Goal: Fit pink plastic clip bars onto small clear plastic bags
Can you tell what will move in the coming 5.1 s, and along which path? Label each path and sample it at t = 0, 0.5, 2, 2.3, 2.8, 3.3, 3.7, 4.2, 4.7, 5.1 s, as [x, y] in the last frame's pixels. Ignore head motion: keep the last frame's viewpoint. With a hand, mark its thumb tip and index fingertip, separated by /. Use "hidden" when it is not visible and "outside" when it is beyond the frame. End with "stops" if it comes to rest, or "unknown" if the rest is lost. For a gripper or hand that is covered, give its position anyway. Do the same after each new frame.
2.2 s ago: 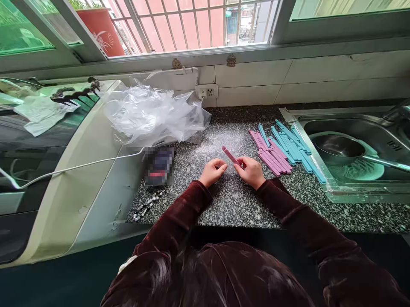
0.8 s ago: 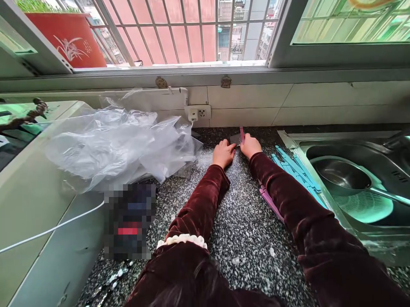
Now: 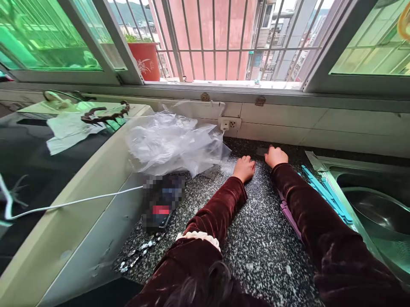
small clear plastic bag: hidden [194, 126] [241, 192] [257, 213] [252, 207] [246, 207] [244, 212] [252, 209] [254, 214] [256, 215]
left hand: [254, 166]/[253, 165] [187, 122]/[188, 125] [231, 176]/[231, 179] [245, 204]/[245, 206] [237, 206]/[239, 206] [234, 201]/[231, 202] [236, 202]/[232, 204] [243, 214]/[243, 208] [239, 210]/[239, 210] [240, 211]/[241, 212]
right hand: [265, 154]/[270, 150] [199, 117]/[199, 117] [255, 191]/[255, 190] [270, 215]/[269, 213] [265, 214]/[267, 216] [262, 219]/[260, 214] [257, 224]/[256, 221] [264, 219]/[263, 221] [270, 221]/[270, 226] [267, 223]/[273, 214]

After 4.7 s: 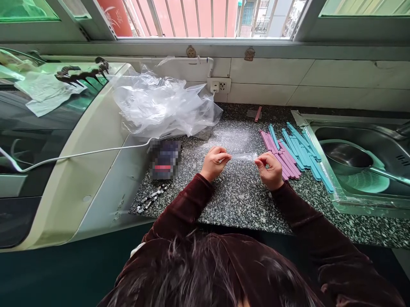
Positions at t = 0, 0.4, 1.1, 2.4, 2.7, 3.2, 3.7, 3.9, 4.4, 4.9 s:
small clear plastic bag: [243, 158] [245, 159] [245, 167] [240, 175] stops
left hand: [231, 157]/[231, 158] [232, 158]/[233, 160] [238, 165]/[235, 166] [238, 165]/[233, 167] [238, 168]/[236, 171] [240, 169]/[237, 170] [237, 164]/[233, 166] stops
right hand: [256, 159]/[256, 164] [254, 162]/[259, 155] [253, 161]/[254, 165] [246, 168]/[247, 171] stops

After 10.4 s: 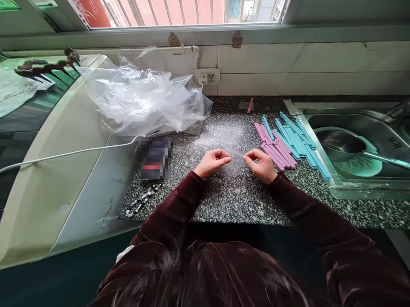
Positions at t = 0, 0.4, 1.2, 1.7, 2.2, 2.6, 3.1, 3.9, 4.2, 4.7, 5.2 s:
small clear plastic bag: [235, 162] [239, 154] [237, 153] [236, 162] [230, 157] [228, 151] [227, 149] [219, 151] [216, 146] [220, 157] [223, 161]
pink plastic clip bar: hidden hidden hidden hidden hidden [256, 131] [251, 132] [236, 145] [235, 143] [237, 142] [228, 151]
left hand: [234, 160]/[229, 160] [231, 158]/[226, 160] [228, 159]/[222, 162] [230, 159]/[225, 163] [225, 152]/[223, 156] [224, 150]/[222, 151] [223, 151]/[223, 147] [214, 142]/[213, 145] [210, 140]/[209, 139] [222, 150]/[219, 145] [223, 156]/[226, 151]
right hand: [244, 157]/[245, 160] [250, 149]/[252, 152] [248, 149]/[250, 152] [244, 153]/[247, 156] [254, 133]/[258, 135] [251, 133]/[258, 133] [253, 134]/[255, 136] [243, 143]/[241, 146] [240, 148]/[242, 147] [244, 148]/[245, 149] [239, 156]/[238, 156]

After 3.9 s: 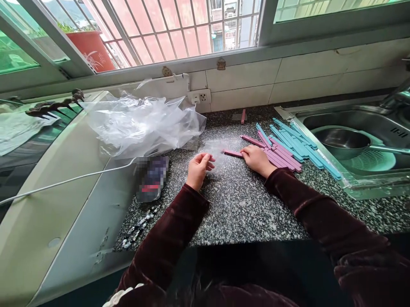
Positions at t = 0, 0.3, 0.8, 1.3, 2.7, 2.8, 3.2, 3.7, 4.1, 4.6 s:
small clear plastic bag: [217, 162] [214, 158] [219, 168] [222, 172] [223, 176] [223, 177] [223, 177] [223, 175] [222, 173] [219, 171]
pink plastic clip bar: [234, 154] [233, 153] [234, 151] [226, 161] [227, 165] [227, 165] [226, 165] [227, 163] [231, 161] [235, 160]
left hand: [211, 154]/[210, 157] [207, 152]/[206, 151] [220, 161]/[217, 156] [222, 166]/[224, 161] [218, 156]/[224, 169] [217, 156]/[223, 168] [215, 155]/[222, 166] [213, 155]/[220, 163] [211, 154]/[217, 163] [207, 152]/[213, 161]
right hand: [242, 152]/[239, 155] [239, 157]/[241, 156] [242, 156]/[244, 157] [238, 165]/[238, 165] [238, 169]/[236, 168] [238, 169]/[236, 169] [239, 168]/[236, 169] [238, 166]/[236, 166] [241, 163]/[239, 162] [244, 161]/[244, 160]

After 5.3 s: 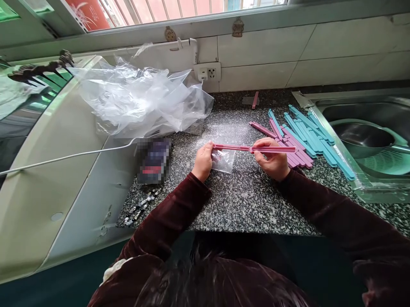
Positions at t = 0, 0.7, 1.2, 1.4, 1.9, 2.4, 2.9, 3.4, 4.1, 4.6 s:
small clear plastic bag: [224, 159] [225, 162] [230, 158] [231, 156] [233, 161] stops
pink plastic clip bar: [250, 149] [247, 151] [253, 146] [251, 146] [247, 151] [245, 153] [245, 155] [245, 152] [241, 151] [234, 150]
left hand: [211, 138]/[217, 148] [216, 139]/[220, 150] [228, 150]/[227, 150] [229, 150]/[229, 150] [232, 151]/[231, 151] [230, 149]/[228, 156] [230, 150]/[227, 154] [227, 149]/[225, 153] [228, 149]/[227, 154] [230, 150]/[227, 161]
right hand: [254, 151]/[255, 148] [247, 154]/[249, 154] [253, 147]/[255, 147] [250, 148]/[252, 148] [246, 153]/[248, 154] [245, 156]/[246, 156] [245, 158]/[246, 157] [248, 155]/[248, 155] [250, 155]/[248, 153] [250, 156]/[246, 149]

